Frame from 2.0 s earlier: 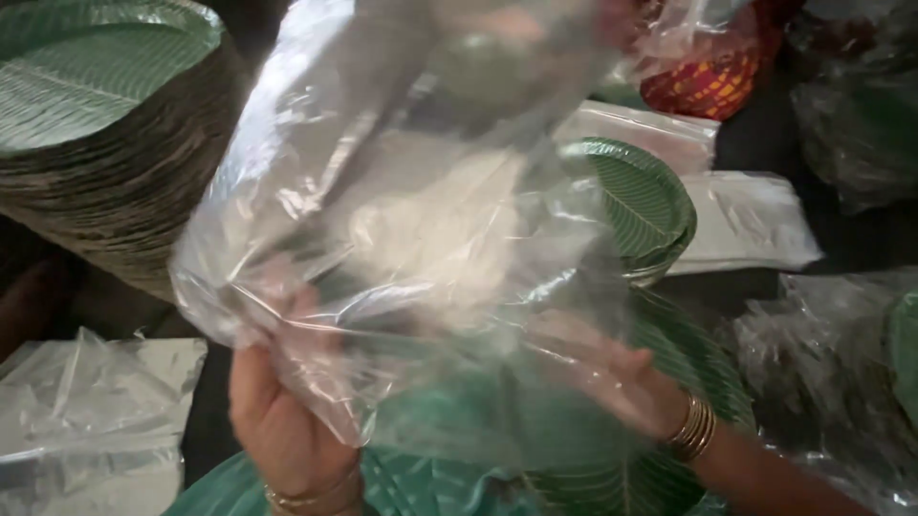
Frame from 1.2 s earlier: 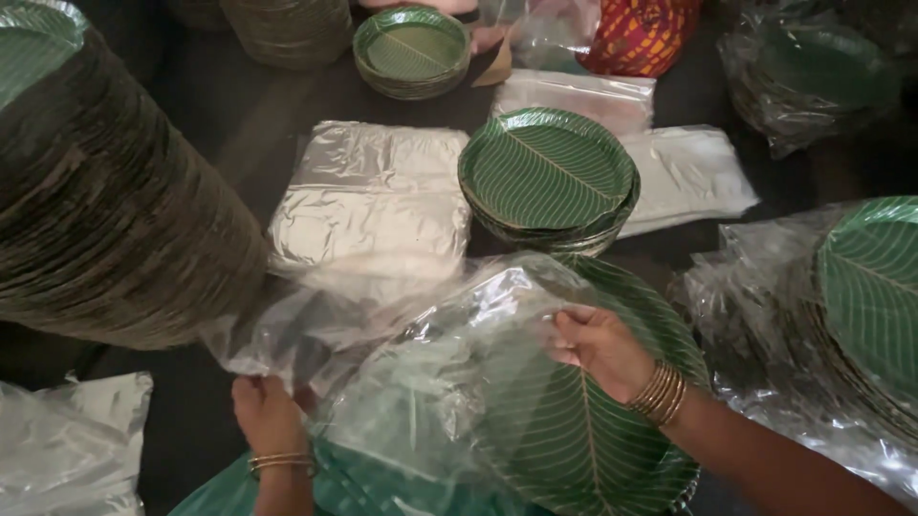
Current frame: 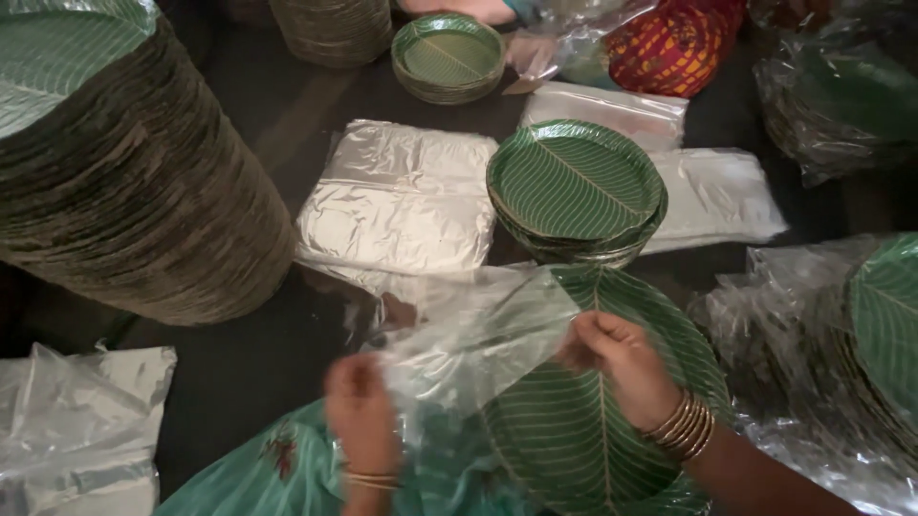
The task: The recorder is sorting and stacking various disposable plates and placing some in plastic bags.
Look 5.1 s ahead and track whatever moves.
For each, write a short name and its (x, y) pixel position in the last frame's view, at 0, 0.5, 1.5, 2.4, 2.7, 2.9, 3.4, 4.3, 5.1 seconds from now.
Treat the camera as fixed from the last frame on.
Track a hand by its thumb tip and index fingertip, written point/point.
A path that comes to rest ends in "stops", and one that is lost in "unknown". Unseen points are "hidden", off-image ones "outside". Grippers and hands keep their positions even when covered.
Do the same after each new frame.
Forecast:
clear plastic bag: (466, 351) (464, 365) (497, 344) (505, 351) (494, 352) (497, 347) (483, 356) (528, 338) (526, 328)
clear plastic bag: (416, 365) (364, 362) (267, 357) stops
right hand: (584, 322)/(570, 339) (605, 313)/(601, 305) (627, 316)/(610, 318) (618, 352)/(602, 347) (606, 361)/(599, 358) (590, 376)/(589, 365) (602, 370)/(587, 380) (625, 342)/(602, 352) (655, 330)/(619, 330)

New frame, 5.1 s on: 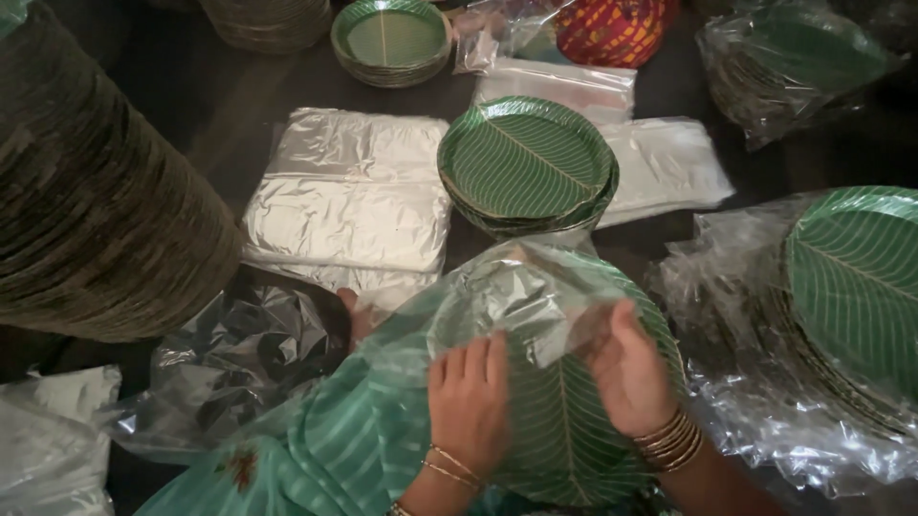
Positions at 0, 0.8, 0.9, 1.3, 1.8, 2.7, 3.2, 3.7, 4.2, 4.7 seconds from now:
clear plastic bag: (495, 315) (503, 324) (505, 324) (524, 321) (510, 315) (502, 335) (441, 346) (398, 335) (414, 310) (413, 281)
left hand: (505, 383)/(497, 331) (520, 405)/(530, 370) (514, 403)/(521, 365) (509, 400)/(514, 364) (488, 397)/(490, 353) (483, 356)/(479, 360) (289, 339)/(304, 332) (426, 393)/(431, 371) (357, 366)/(354, 359) (321, 337)/(316, 278)
right hand: (621, 305)/(587, 308) (574, 337)/(561, 330) (568, 341)/(551, 314) (569, 332)/(554, 330) (562, 334)/(552, 335) (556, 347)/(549, 354) (623, 302)/(624, 315) (468, 352)/(460, 335) (517, 278)/(486, 265) (528, 250)/(473, 237)

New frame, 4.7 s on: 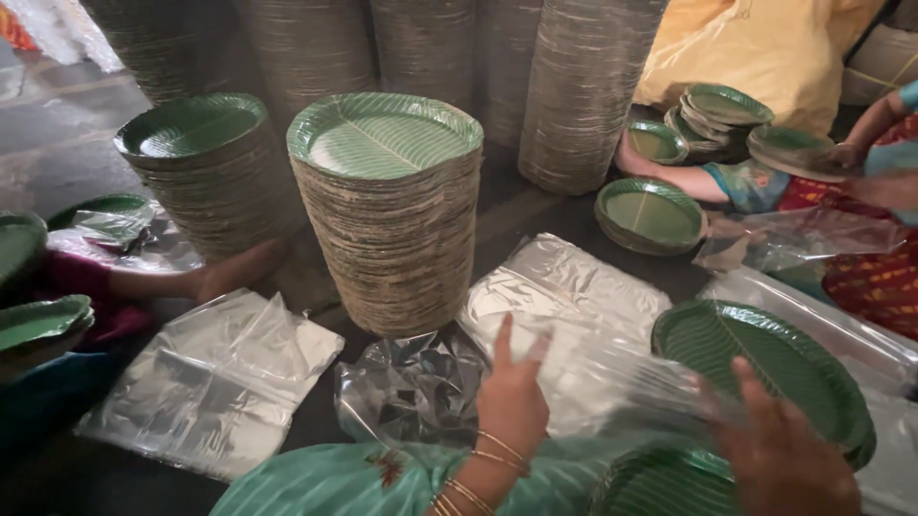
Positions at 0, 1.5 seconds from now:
clear plastic bag: (624, 387) (693, 394)
left hand: (527, 385)/(547, 339) (617, 400)/(602, 350)
right hand: (754, 425)/(699, 382) (845, 429)/(784, 391)

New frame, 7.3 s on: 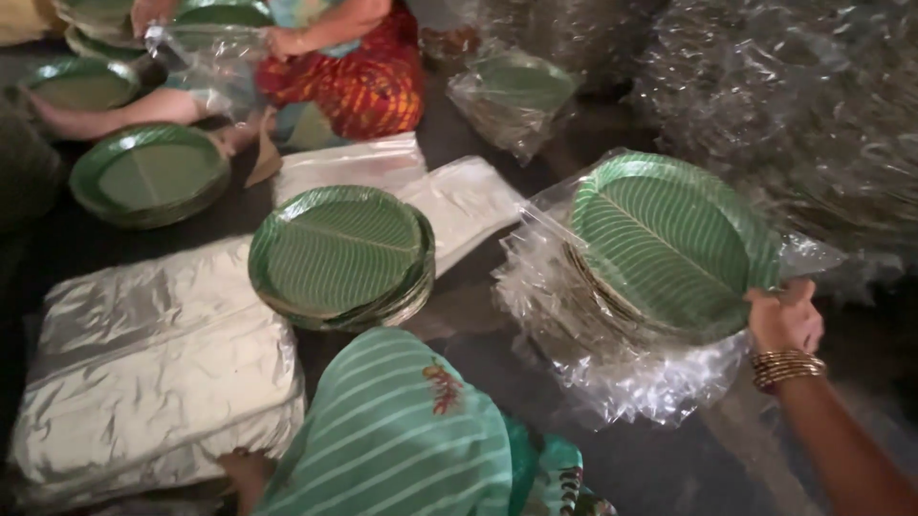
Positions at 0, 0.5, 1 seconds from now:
right hand: (752, 291)/(786, 286) (542, 258)/(534, 239) outside

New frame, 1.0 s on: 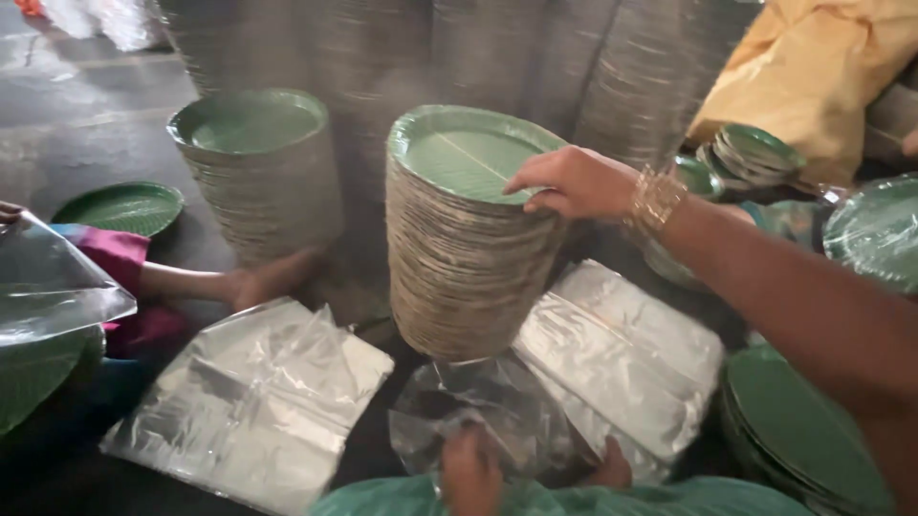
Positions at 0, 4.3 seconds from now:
stack of green leaf-pattern plates: (480, 161) (615, 477)
left hand: (490, 449)/(479, 427) (496, 490)/(472, 489)
right hand: (527, 214)/(507, 194) outside

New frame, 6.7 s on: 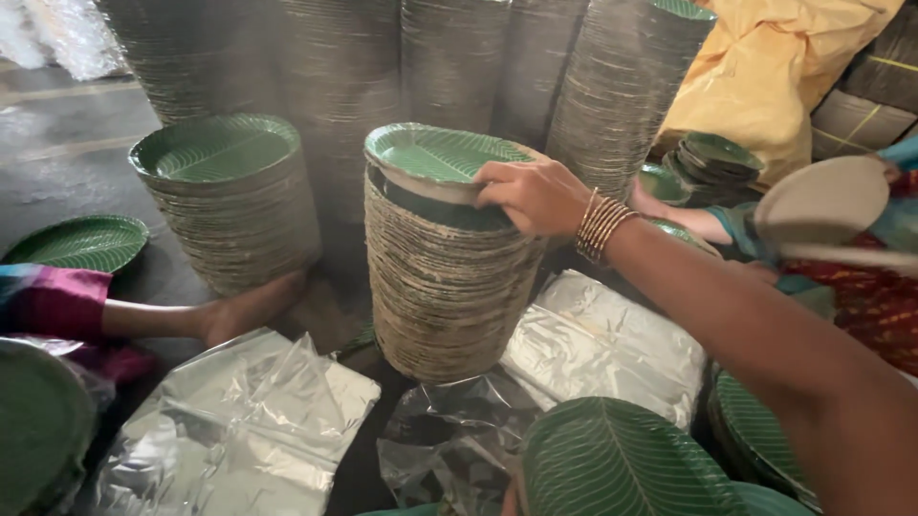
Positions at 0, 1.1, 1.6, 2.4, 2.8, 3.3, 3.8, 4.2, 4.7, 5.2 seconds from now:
clear plastic bag: (456, 437) (456, 437) (456, 437) (456, 437) (456, 437) (456, 437) (456, 437) (456, 437) (456, 437) (432, 427)
stack of green leaf-pattern plates: hidden (595, 480) outside outside outside outside outside outside outside outside
few green leaf-pattern plates: (456, 155) (504, 219) (597, 509) outside outside outside outside outside outside outside
right hand: (501, 211)/(485, 207) (557, 295)/(552, 276) outside outside outside/(742, 509) outside outside outside outside (550, 453)/(559, 438)

